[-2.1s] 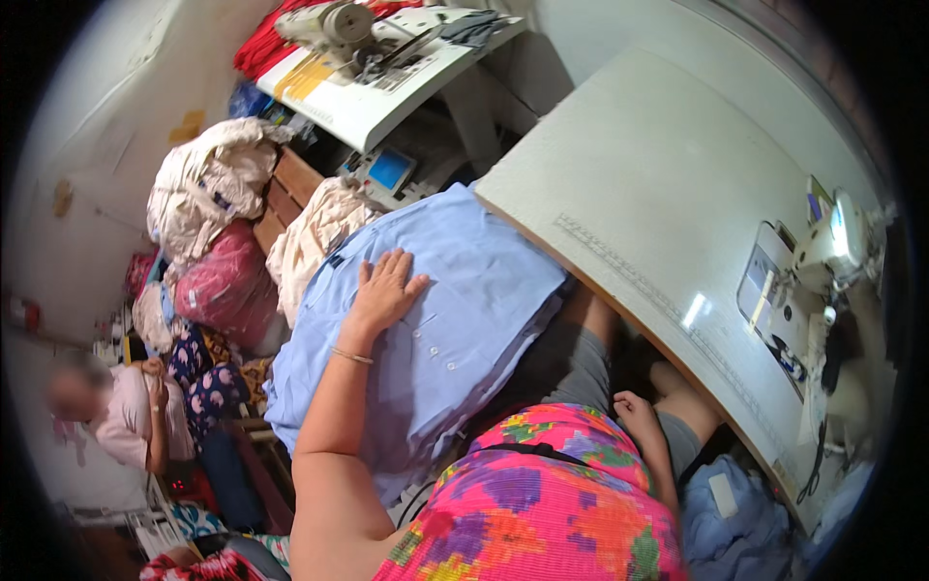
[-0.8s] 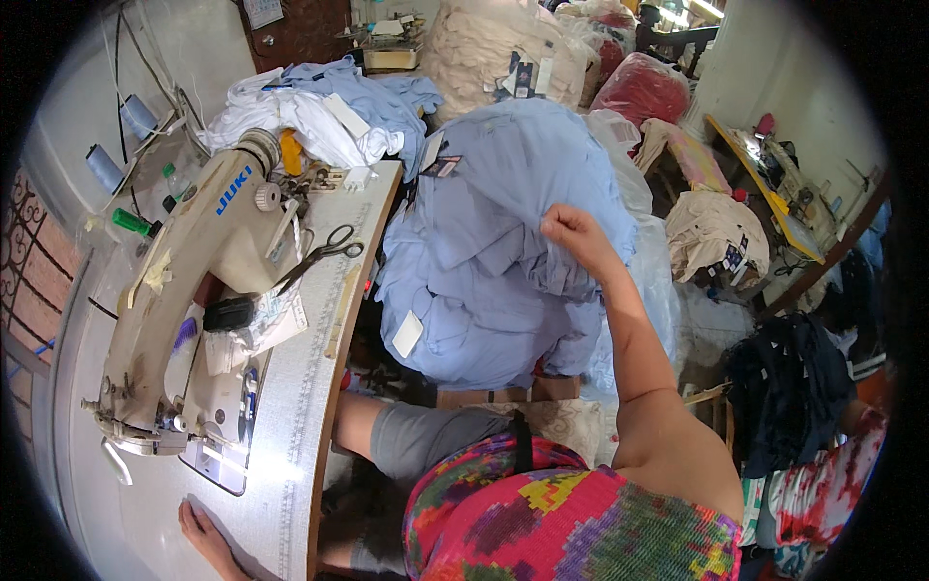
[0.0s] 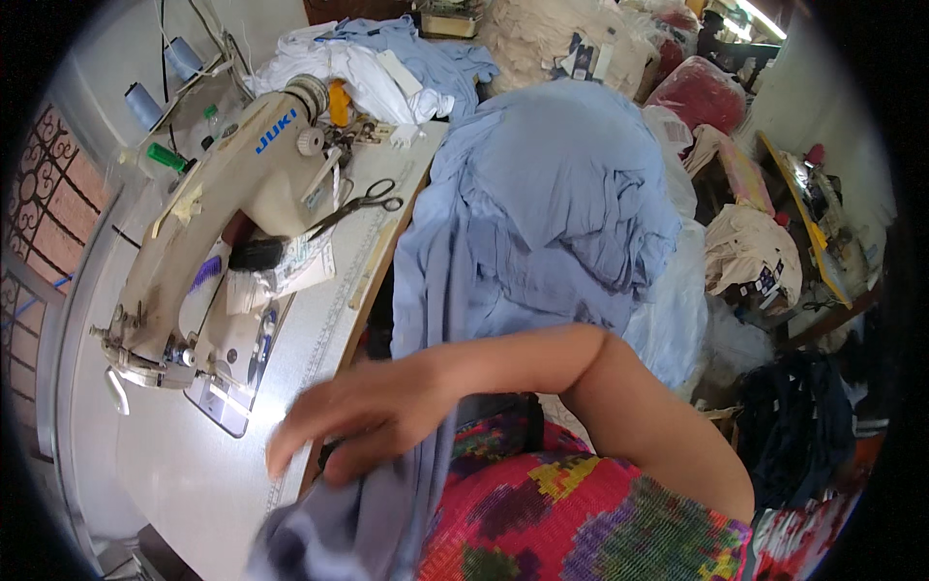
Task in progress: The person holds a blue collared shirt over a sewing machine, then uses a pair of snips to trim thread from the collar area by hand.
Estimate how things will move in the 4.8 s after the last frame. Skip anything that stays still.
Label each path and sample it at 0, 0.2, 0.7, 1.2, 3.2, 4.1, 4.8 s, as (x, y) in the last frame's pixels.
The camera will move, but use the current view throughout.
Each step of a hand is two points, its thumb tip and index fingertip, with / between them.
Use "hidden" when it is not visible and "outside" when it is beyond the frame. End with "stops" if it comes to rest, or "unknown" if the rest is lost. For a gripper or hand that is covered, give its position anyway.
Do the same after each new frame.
light blue button-up shirt: (399, 472) (412, 473) (228, 438) (238, 562) (227, 553) (328, 486) (342, 490)
left hand: (402, 463)/(365, 415) (410, 454)/(376, 408) (418, 362)/(405, 326) unknown
right hand: (334, 484)/(294, 473) (342, 562)/(369, 571) (75, 433)/(42, 434) (213, 434)/(194, 411) (116, 101)/(90, 113) (268, 415)/(249, 404) (248, 444)/(237, 441)

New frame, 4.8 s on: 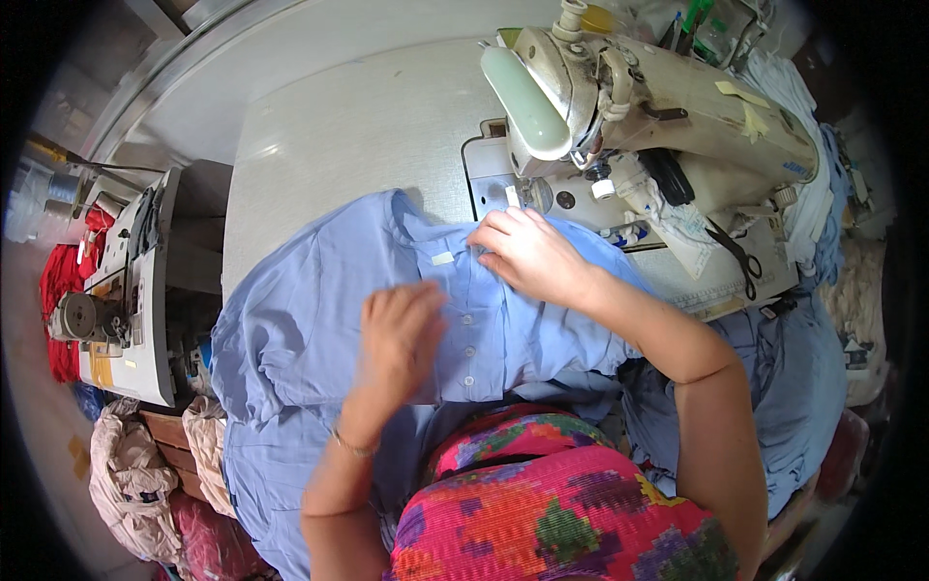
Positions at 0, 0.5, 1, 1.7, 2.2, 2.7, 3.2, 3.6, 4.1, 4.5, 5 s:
light blue button-up shirt: (436, 334) (431, 328) (429, 328) (438, 336) (439, 338) (437, 335) (439, 333) (426, 327) (398, 318) (421, 325) (419, 327)
left hand: (448, 325)/(444, 296) (431, 259)/(428, 241) (425, 258)/(418, 244) (451, 271)/(447, 259) (456, 268)/(450, 258) (450, 265)/(450, 258) (448, 257)/(448, 253) (398, 247)/(394, 242) (229, 338)/(227, 337) (271, 332)/(269, 326) (231, 362)/(231, 360)
right hand: (486, 261)/(481, 246) (484, 256)/(474, 233) (481, 257)/(472, 236) (460, 272)/(466, 263) (465, 272)/(468, 264) (465, 270)/(471, 264) (468, 269)/(473, 263) (480, 262)/(493, 256) (482, 257)/(497, 249) stops

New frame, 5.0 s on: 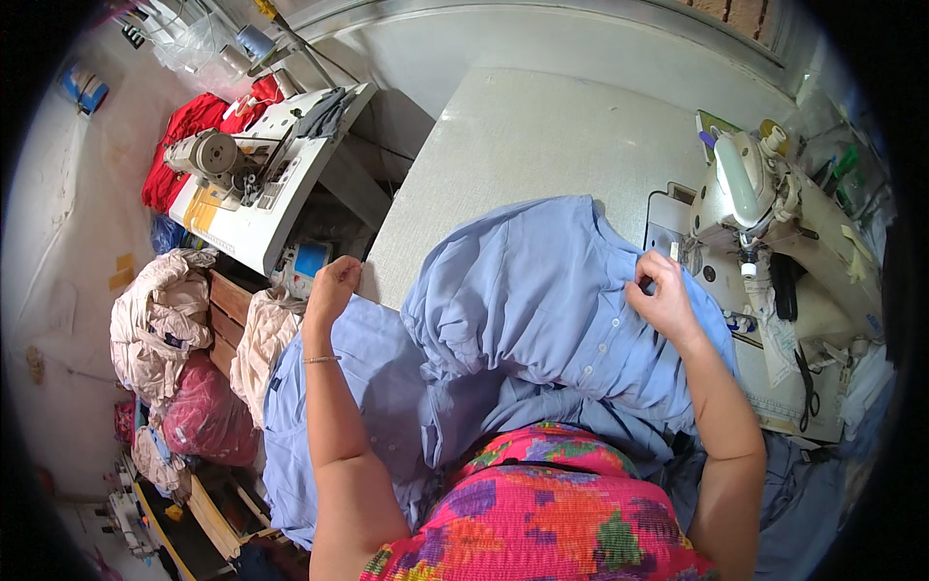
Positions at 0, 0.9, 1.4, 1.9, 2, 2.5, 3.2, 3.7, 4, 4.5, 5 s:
light blue button-up shirt: (552, 320) (576, 320) (574, 321) stops
left hand: (355, 268)/(355, 267) (496, 265)/(499, 243) (602, 263)/(603, 248) (604, 269)/(603, 256) (609, 268)/(606, 258) (609, 268)/(604, 261) stops
right hand: (629, 288)/(643, 287) (616, 285)/(624, 283) (614, 280)/(622, 278) (619, 272)/(616, 273) (619, 271)/(616, 273) (621, 271)/(619, 271) stops

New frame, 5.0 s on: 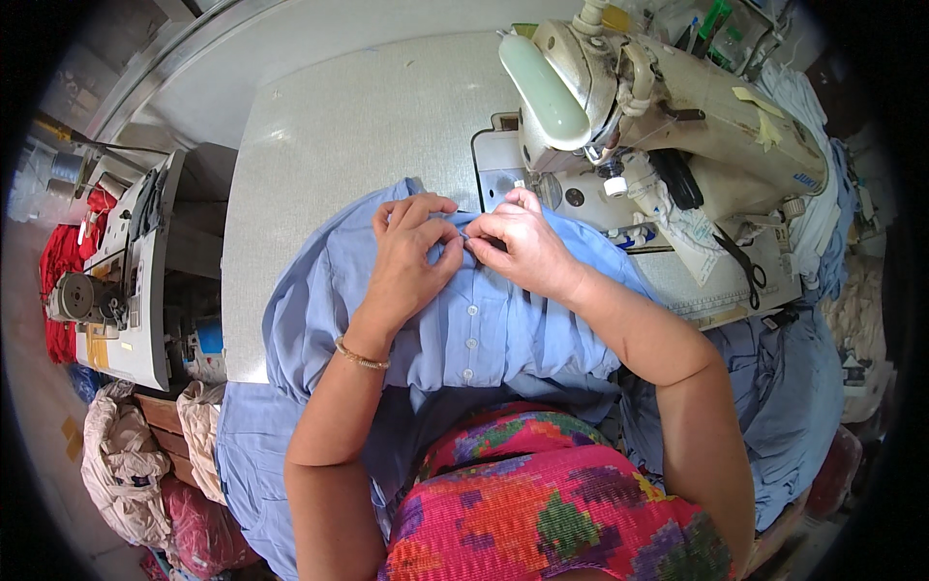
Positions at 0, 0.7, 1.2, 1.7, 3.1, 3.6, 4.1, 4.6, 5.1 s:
left hand: (454, 245)/(450, 242) (448, 245)/(448, 241) (438, 243)/(436, 230) (424, 238)/(427, 216) (444, 246)/(453, 242) (458, 251)/(462, 249) stops

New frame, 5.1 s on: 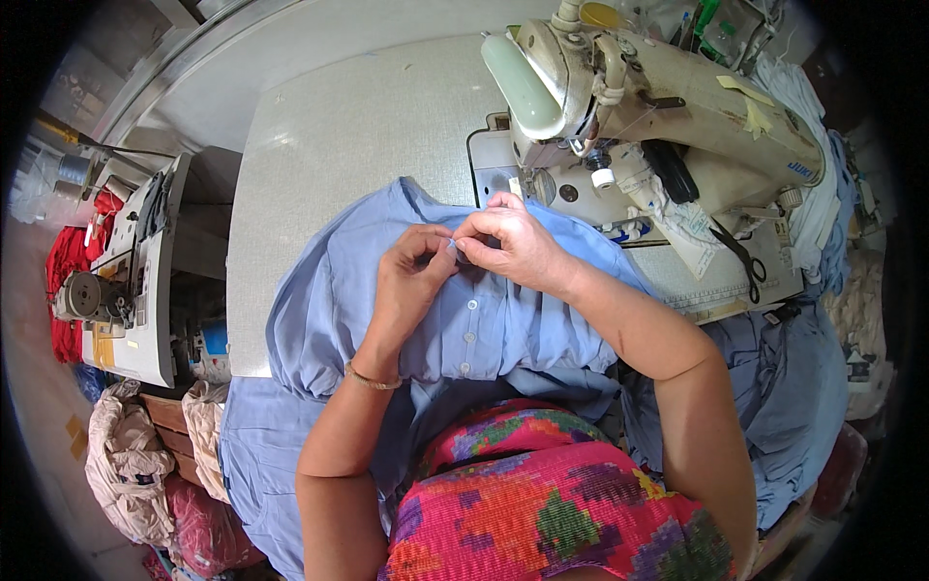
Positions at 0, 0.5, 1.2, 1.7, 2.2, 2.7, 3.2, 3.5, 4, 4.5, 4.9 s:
light blue button-up shirt: (440, 321) (441, 322) (440, 321) (446, 318) (462, 304) (343, 325) (358, 269) (363, 266) stops
black and blue thread snips: (623, 229) (623, 229) (623, 229) (623, 229) (623, 229) (623, 229) (623, 229) (599, 235) (547, 244) (528, 257) (535, 234)
left hand: (451, 250)/(456, 251) (451, 251)/(455, 253) (451, 250)/(454, 253) (451, 245)/(453, 250) (443, 246)/(446, 248) (133, 262)/(142, 212) (478, 241)/(481, 245) (493, 247)/(495, 253) (487, 249)/(492, 247) (495, 258)/(495, 259) (487, 253)/(490, 251)
right hand: (463, 248)/(462, 247) (463, 248)/(465, 248) (465, 244)/(466, 241) (543, 250)/(535, 233) (598, 334)/(613, 314) (334, 149)/(333, 146) (553, 270)/(536, 252) (623, 250)/(613, 230) (532, 263)/(533, 244) (510, 256)/(515, 250) (524, 250)/(519, 243)

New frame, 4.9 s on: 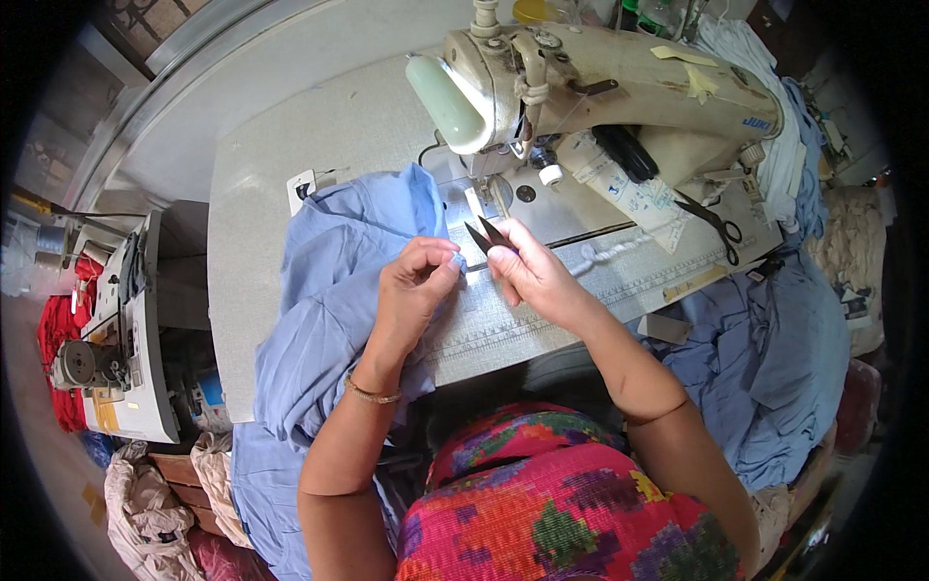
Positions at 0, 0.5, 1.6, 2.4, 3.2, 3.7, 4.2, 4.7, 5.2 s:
black and blue thread snips: (493, 243) (485, 274) (475, 270) (472, 269) (484, 264) stops
right hand: (489, 259)/(484, 251) (479, 286)/(472, 279) (471, 283)/(467, 263) (470, 276)/(473, 256) (474, 277)/(483, 270) stops

